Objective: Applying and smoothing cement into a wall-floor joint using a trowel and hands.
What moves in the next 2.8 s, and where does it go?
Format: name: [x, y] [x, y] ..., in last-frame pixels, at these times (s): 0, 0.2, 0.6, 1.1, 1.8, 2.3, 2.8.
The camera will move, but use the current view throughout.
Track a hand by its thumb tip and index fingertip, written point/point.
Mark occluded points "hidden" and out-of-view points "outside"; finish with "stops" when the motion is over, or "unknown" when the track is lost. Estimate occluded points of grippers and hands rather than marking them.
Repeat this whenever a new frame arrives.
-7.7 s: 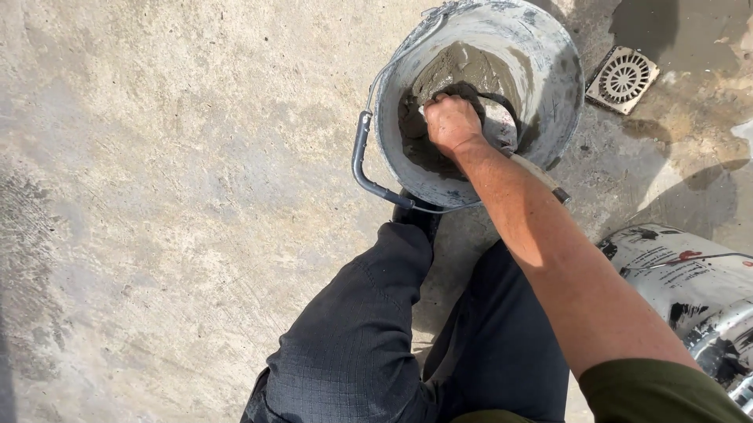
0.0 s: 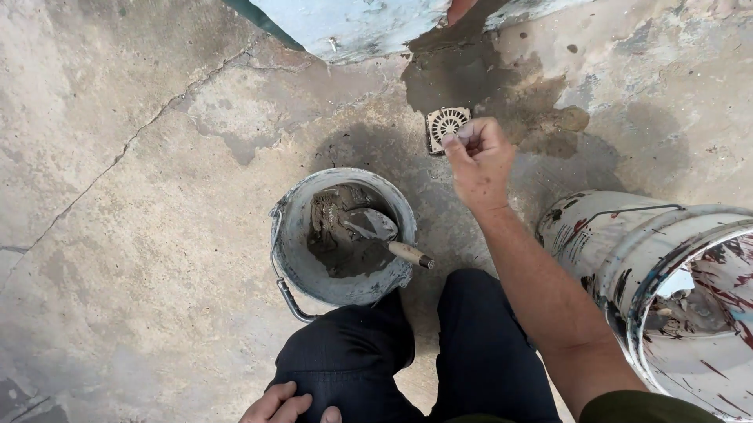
metal trowel: [382, 237] [378, 230] [367, 239] [364, 229] [373, 223] [363, 229] [406, 213]
grey cement bucket: [344, 239] [344, 239] [344, 239] [340, 240] [364, 238] [357, 238] [345, 239]
left hand: [336, 406]/[311, 394] outside/[317, 420] outside [308, 285]/[286, 266] [337, 281]/[315, 260] [330, 284]/[308, 264] [309, 284]/[289, 268]
right hand: [449, 134]/[459, 142] [389, 226]/[396, 215] [399, 247]/[398, 237] [406, 238]/[409, 225] [414, 213]/[410, 205] [399, 222]/[396, 211] [435, 221]/[444, 212]

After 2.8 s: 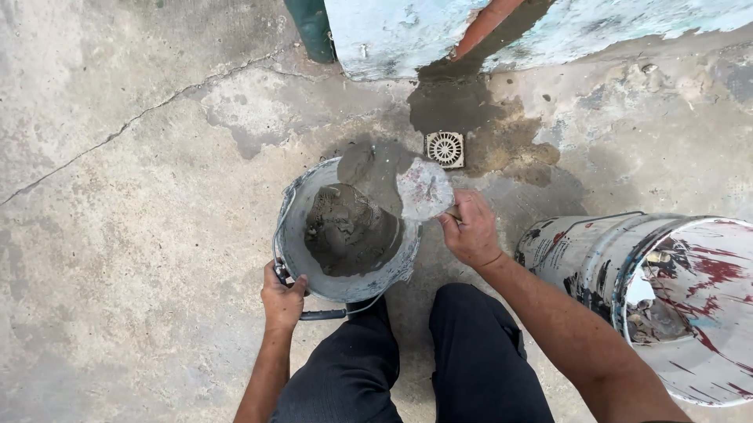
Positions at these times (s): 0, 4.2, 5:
metal trowel: [421, 192] outside outside
left hand: [302, 277]/[282, 260] [498, 290]/[487, 273] [497, 298]/[487, 283]
right hand: [441, 210]/[450, 202] outside outside

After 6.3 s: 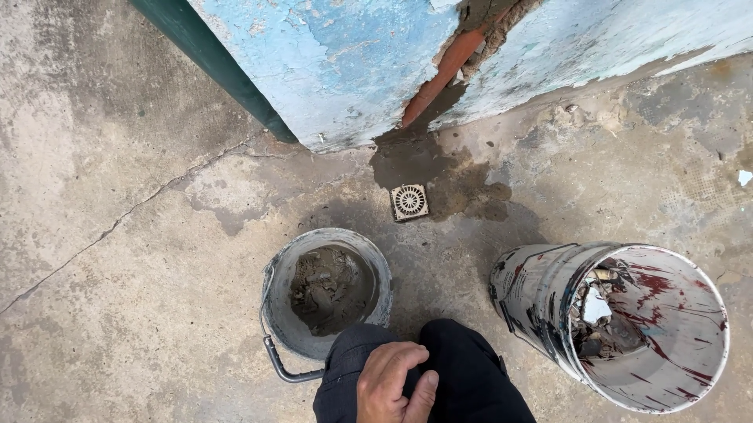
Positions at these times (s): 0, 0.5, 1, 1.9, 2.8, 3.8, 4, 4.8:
metal trowel: [555, 54] [504, 84] [455, 112] [403, 66] [424, 76] [364, 98] [413, 99] [422, 74]
left hand: [433, 371]/[428, 354] [433, 372]/[428, 354] [474, 363]/[474, 360] [378, 281]/[380, 288] [380, 282]/[381, 289] [394, 280]/[392, 287] [388, 282]/[387, 289] [386, 272]/[386, 280]

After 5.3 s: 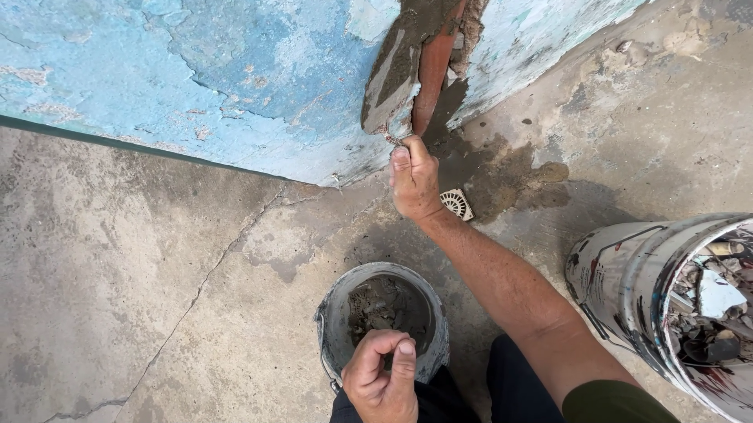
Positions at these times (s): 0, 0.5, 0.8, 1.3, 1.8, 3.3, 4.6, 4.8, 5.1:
metal trowel: [382, 106] [415, 123] [400, 116] [367, 126] [404, 215] [489, 380] [428, 305] [427, 294] [402, 305]
grey cement bucket: [384, 318] [384, 318] [384, 318] [384, 318] [384, 318] [384, 318] [413, 320] [418, 320] [411, 310]
left hand: [407, 340]/[411, 345] [408, 344]/[412, 348] [409, 344]/[411, 349] [416, 343]/[419, 349] [418, 372]/[420, 375] outside [374, 367]/[357, 345] [387, 364]/[371, 329] [382, 362]/[364, 326]
right hand: [399, 151]/[395, 157] [428, 166]/[420, 174] [410, 156]/[400, 168] [374, 164]/[364, 175] [416, 255]/[414, 247] outside/[515, 415] [444, 322]/[451, 321] [442, 303]/[448, 308] [430, 340]/[434, 328]

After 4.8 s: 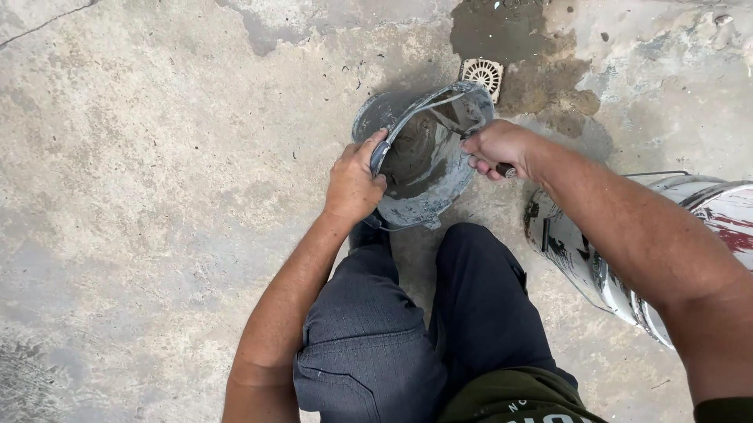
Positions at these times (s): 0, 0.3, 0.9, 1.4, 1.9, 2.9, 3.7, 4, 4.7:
metal trowel: [454, 129] [409, 133] [444, 121] [440, 118] [448, 122] [451, 117] [456, 156] [446, 165] [424, 181]
left hand: [379, 176]/[383, 130] [375, 172]/[375, 123] [377, 164]/[391, 118] [376, 159]/[389, 115] [379, 163]/[393, 118] [377, 161]/[390, 118] [380, 159]/[392, 117] [387, 160]/[398, 118] [386, 159]/[393, 116]
right hand: [465, 145]/[465, 154] [419, 181]/[427, 173] [471, 172]/[474, 167] [468, 167]/[469, 163] [476, 165]/[477, 164] [480, 162]/[484, 162] [495, 182]/[502, 172] [486, 174]/[491, 160] [458, 191]/[459, 175]

